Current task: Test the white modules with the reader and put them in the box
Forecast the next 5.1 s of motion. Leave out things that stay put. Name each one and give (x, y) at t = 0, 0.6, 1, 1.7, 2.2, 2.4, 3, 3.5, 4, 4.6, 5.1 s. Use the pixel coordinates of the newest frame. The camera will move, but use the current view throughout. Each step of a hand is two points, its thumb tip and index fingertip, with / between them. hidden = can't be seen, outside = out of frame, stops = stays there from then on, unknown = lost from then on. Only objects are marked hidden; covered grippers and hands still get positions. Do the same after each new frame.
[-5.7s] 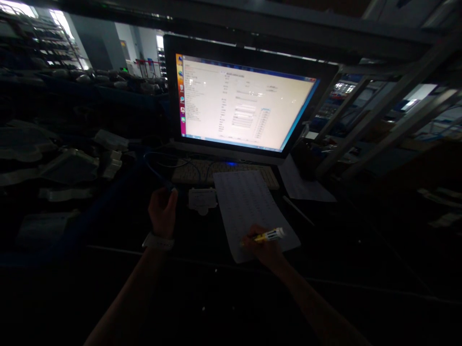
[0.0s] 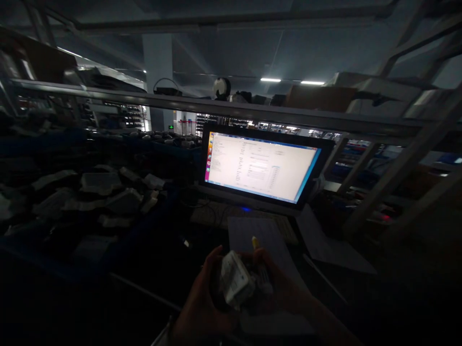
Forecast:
yellow paint marker: (261, 264) (306, 257) (334, 270) (344, 268) (299, 262) (296, 256) (310, 258) (320, 262) (324, 266) stops
white module: (237, 280) (217, 244) stops
printed record sheet: (267, 259) (267, 259) (267, 259) (267, 259) (265, 272) (265, 271) (274, 277) stops
left hand: (240, 313)/(221, 248) (221, 255)/(206, 230) (207, 254)/(214, 246) stops
right hand: (258, 317)/(255, 265) (286, 255)/(299, 251) (315, 249)/(318, 258) (330, 249)/(326, 247) (286, 264)/(291, 252) (284, 256)/(292, 247) (298, 257)/(307, 252) (307, 251)/(316, 253) (313, 252)/(316, 258) stops

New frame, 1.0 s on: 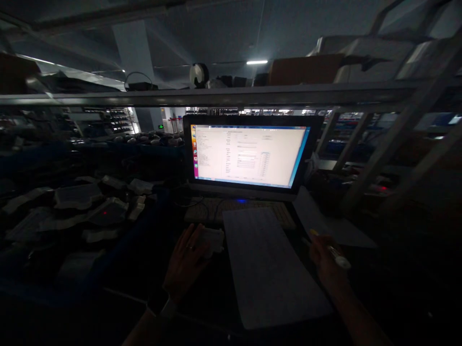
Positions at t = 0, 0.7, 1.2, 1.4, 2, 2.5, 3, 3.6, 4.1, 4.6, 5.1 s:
yellow paint marker: (332, 252) (343, 248) (298, 247) (295, 242) (309, 242) (319, 245) (323, 249) stops
right hand: (311, 233)/(316, 242) (327, 231)/(324, 229) (285, 252)/(289, 239) (282, 244)/(290, 234) (297, 243)/(305, 236) (305, 235)/(314, 236) (310, 236)/(314, 242) (309, 237)/(315, 243) (307, 237)/(313, 243) stops

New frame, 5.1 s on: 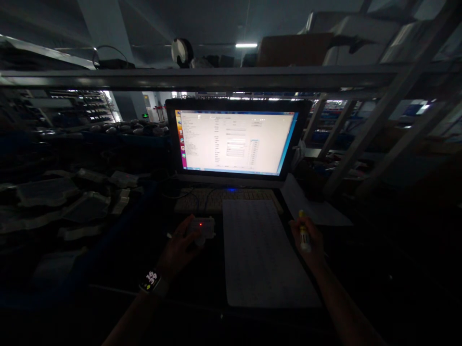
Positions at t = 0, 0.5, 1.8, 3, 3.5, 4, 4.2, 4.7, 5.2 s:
yellow paint marker: (304, 233) (304, 233) (303, 233) (303, 232) (336, 239) (370, 256) (368, 257) stops
blue reader cable: hidden hidden (161, 209) (190, 196) (188, 197) (184, 201) (187, 201) stops
left hand: (198, 243)/(201, 231) (198, 242)/(201, 229) (178, 220)/(172, 216) (193, 220)/(190, 210) (192, 225)/(190, 216) stops
right hand: (290, 221)/(297, 226) (290, 222)/(297, 227) (291, 221)/(295, 227) (290, 222)/(295, 227) (321, 224)/(321, 219) (351, 249)/(359, 239) (349, 249)/(357, 238) stops

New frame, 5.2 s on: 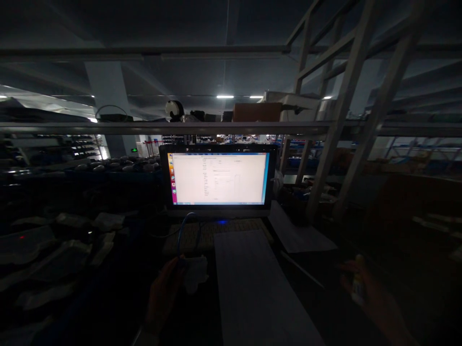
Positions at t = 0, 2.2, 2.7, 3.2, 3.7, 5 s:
yellow paint marker: (358, 284) (369, 286) (372, 285) stops
blue reader cable: (180, 239) (148, 248) stops
left hand: (181, 269)/(182, 259) (166, 269)/(158, 262) stops
right hand: (342, 277)/(343, 265) (350, 275)/(352, 267) stops

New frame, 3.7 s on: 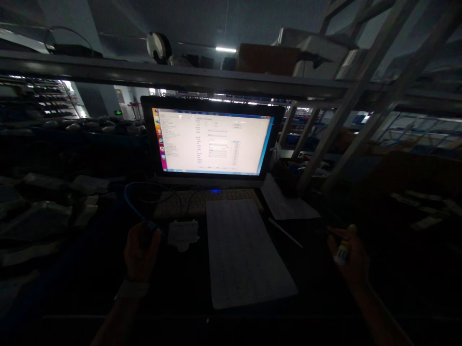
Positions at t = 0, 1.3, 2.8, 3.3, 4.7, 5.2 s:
yellow paint marker: (344, 247) (346, 247) (346, 248) (346, 250) (254, 316) (255, 310)
right hand: (328, 236)/(332, 231) (328, 237)/(332, 231) (329, 238)/(336, 233) (329, 238)/(335, 233) (243, 316)/(240, 306) unknown

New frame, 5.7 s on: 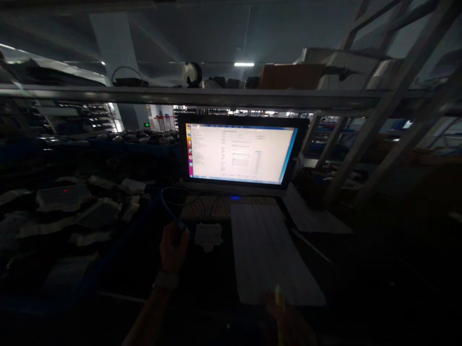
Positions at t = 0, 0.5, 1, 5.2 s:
yellow paint marker: (281, 312) (296, 304) (280, 282) hidden
right hand: (267, 320)/(262, 304) (277, 286)/(270, 273) (253, 277)/(261, 289) unknown

